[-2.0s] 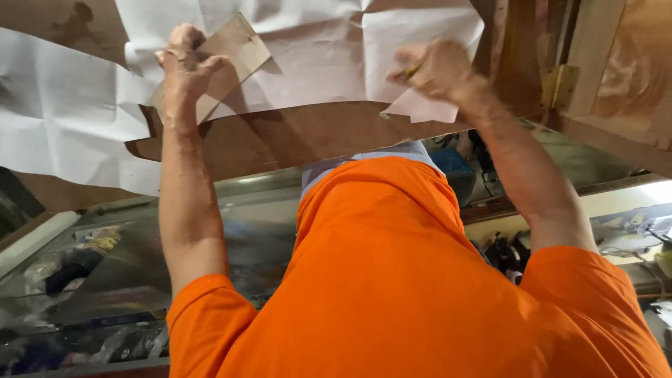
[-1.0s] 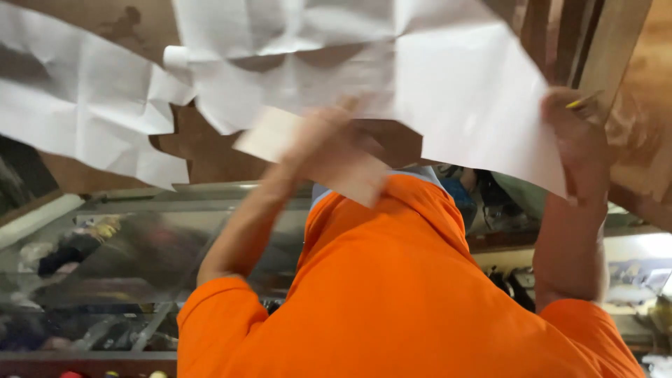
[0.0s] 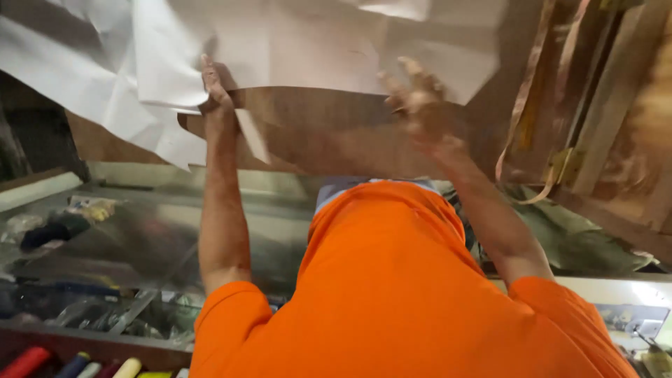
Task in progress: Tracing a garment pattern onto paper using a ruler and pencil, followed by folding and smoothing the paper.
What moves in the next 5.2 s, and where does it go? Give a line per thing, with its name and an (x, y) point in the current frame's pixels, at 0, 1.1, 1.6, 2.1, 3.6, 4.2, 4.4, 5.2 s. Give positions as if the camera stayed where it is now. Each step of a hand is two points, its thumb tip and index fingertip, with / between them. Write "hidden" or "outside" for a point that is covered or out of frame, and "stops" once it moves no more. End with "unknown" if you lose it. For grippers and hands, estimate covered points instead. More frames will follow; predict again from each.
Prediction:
tan cardboard pattern template: (248, 130) (320, 112) (362, 87) (366, 88) (372, 85) (375, 93) stops
large creased white paper sheet: (315, 44) (293, 70) stops
short yellow pencil: hidden (383, 104) (427, 81) (428, 86) (436, 98) (441, 106) stops
left hand: (208, 75)/(201, 53) (310, 42)/(307, 67) (316, 80)/(314, 77) (321, 74)/(321, 68) (328, 86)/(323, 89) stops
right hand: (399, 107)/(380, 76) (364, 110)/(367, 111) (411, 87)/(424, 96) (410, 92)/(427, 83) (418, 95)/(429, 106) (422, 110)/(430, 118) stops

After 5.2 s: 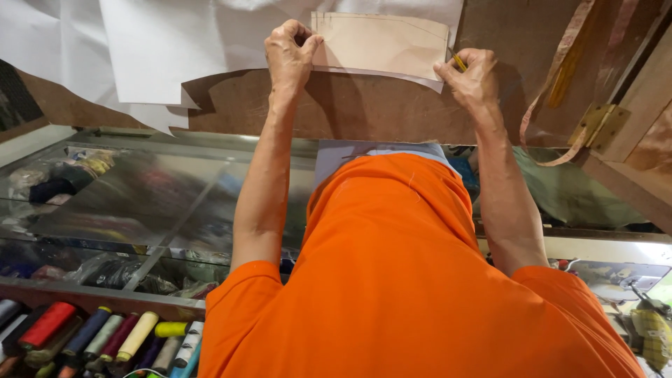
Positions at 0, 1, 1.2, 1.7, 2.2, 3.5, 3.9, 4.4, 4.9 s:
short yellow pencil: (459, 62) (459, 62) (459, 63) (459, 62) (462, 61) (465, 58) (471, 30) (442, 15) (370, 12)
left hand: (320, 35)/(312, 41) (320, 35)/(312, 41) (322, 35)/(312, 42) (319, 35)/(310, 46) (320, 35)/(313, 43) (368, 62)/(388, 32) (387, 69)/(413, 33) (390, 68)/(419, 35) (382, 70)/(404, 43)
right hand: (435, 64)/(446, 76) (437, 65)/(448, 78) (435, 64)/(447, 78) (437, 62)/(449, 79) (439, 62)/(455, 77) (438, 60)/(459, 74) (475, 31)/(461, 26) (442, 17)/(436, 8) (367, 15)/(363, 10)

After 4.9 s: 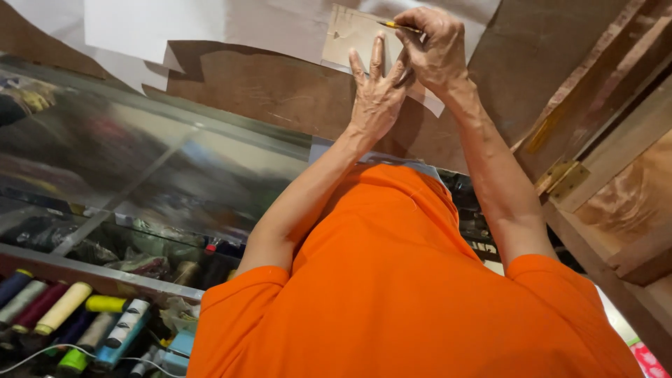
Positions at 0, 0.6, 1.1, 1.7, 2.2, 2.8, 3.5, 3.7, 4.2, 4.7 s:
short yellow pencil: (401, 26) (350, 10) (338, 7) (330, 7) (328, 9) outside outside outside (472, 53) (393, 86)
left hand: (393, 82)/(422, 63) (389, 81)/(409, 61) (387, 85)/(408, 62) (381, 82)/(401, 62) (385, 86)/(408, 62) (379, 83)/(410, 55) (370, 77)/(407, 48) (371, 75)/(407, 48) (376, 70)/(402, 48) (382, 60)/(385, 58)
right hand: (397, 28)/(395, 22) (354, 11)/(352, 9) (343, 5)/(338, 9) (337, 3)/(336, 9) (332, 8)/(334, 14) outside unknown

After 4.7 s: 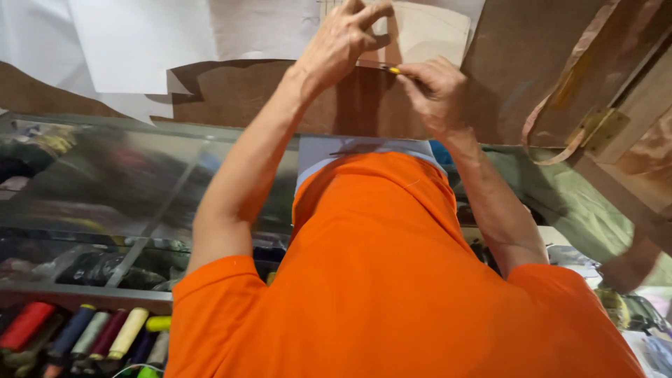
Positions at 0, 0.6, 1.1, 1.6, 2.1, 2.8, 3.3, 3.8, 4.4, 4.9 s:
short yellow pencil: (399, 71) (365, 59) (392, 64) (423, 70) (396, 63) (495, 62) (483, 52) (484, 54) (512, 28) (502, 20)
left hand: (382, 45)/(385, 41) (387, 38)/(382, 41) (361, 30)/(394, 36) (361, 30)/(394, 33) (368, 31)/(402, 40) (373, 59)/(403, 44) (405, 65)/(452, 42) stops
right hand: (398, 74)/(399, 70) (371, 70)/(367, 77) (393, 71)/(400, 80) (423, 74)/(424, 71) (399, 67)/(405, 77) (498, 69)/(498, 61) (486, 61)/(488, 51) (485, 68)/(486, 56) (518, 28)/(511, 34) (515, 8)/(512, 15)

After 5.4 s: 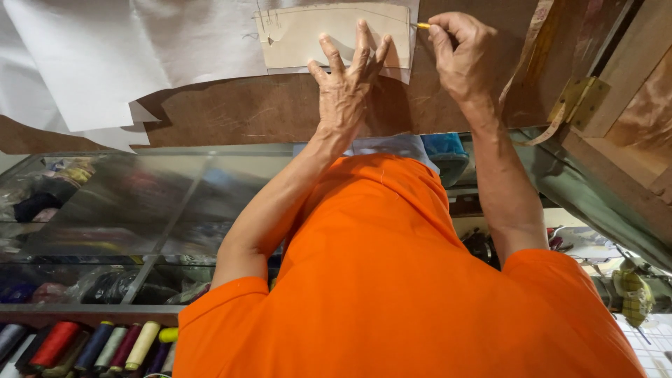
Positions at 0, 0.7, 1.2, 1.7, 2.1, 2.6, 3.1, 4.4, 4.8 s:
short yellow pencil: (428, 27) (399, 6) (378, 0) outside outside (257, 21) (282, 20) hidden hidden
left hand: (353, 71)/(388, 35) (356, 76)/(386, 35) (353, 73)/(374, 30) (347, 78)/(373, 31) (337, 67)/(349, 31) (340, 69)/(354, 48) (351, 71)/(354, 43) (342, 37)/(347, 13) (339, 33)/(343, 7)
right hand: (434, 25)/(430, 23) (390, 5)/(394, 1) unknown

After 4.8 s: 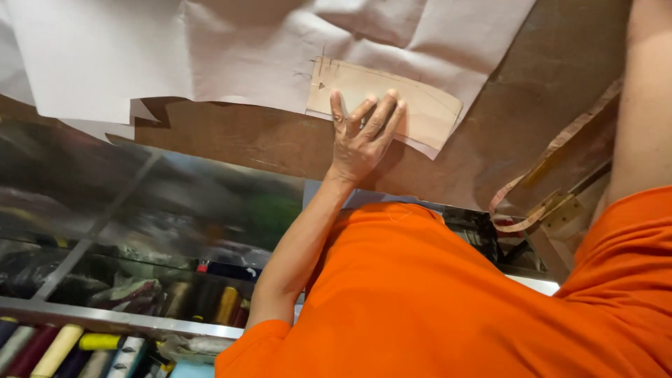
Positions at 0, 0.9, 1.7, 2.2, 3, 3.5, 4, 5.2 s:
tan cardboard pattern template: (384, 102) (384, 102) (378, 107) (377, 108) (381, 115) stops
short yellow pencil: hidden (497, 233) hidden hidden (469, 173) (485, 127) (441, 99) hidden
metal ruler: hidden (529, 108) (530, 129) stops
left hand: (391, 121)/(405, 104) (388, 105)/(395, 99) (388, 107)/(408, 107) (387, 106)/(405, 101) (405, 102)/(410, 93) (405, 99)/(409, 95) (402, 97)/(408, 96) (399, 97)/(408, 95)
right hand: (469, 30)/(476, 24) (491, 149)/(492, 139) (412, 116)/(448, 103) (421, 117)/(435, 130) (468, 141)/(473, 126) (482, 118)/(472, 122) (432, 98)/(432, 96) (469, 84)/(459, 85)

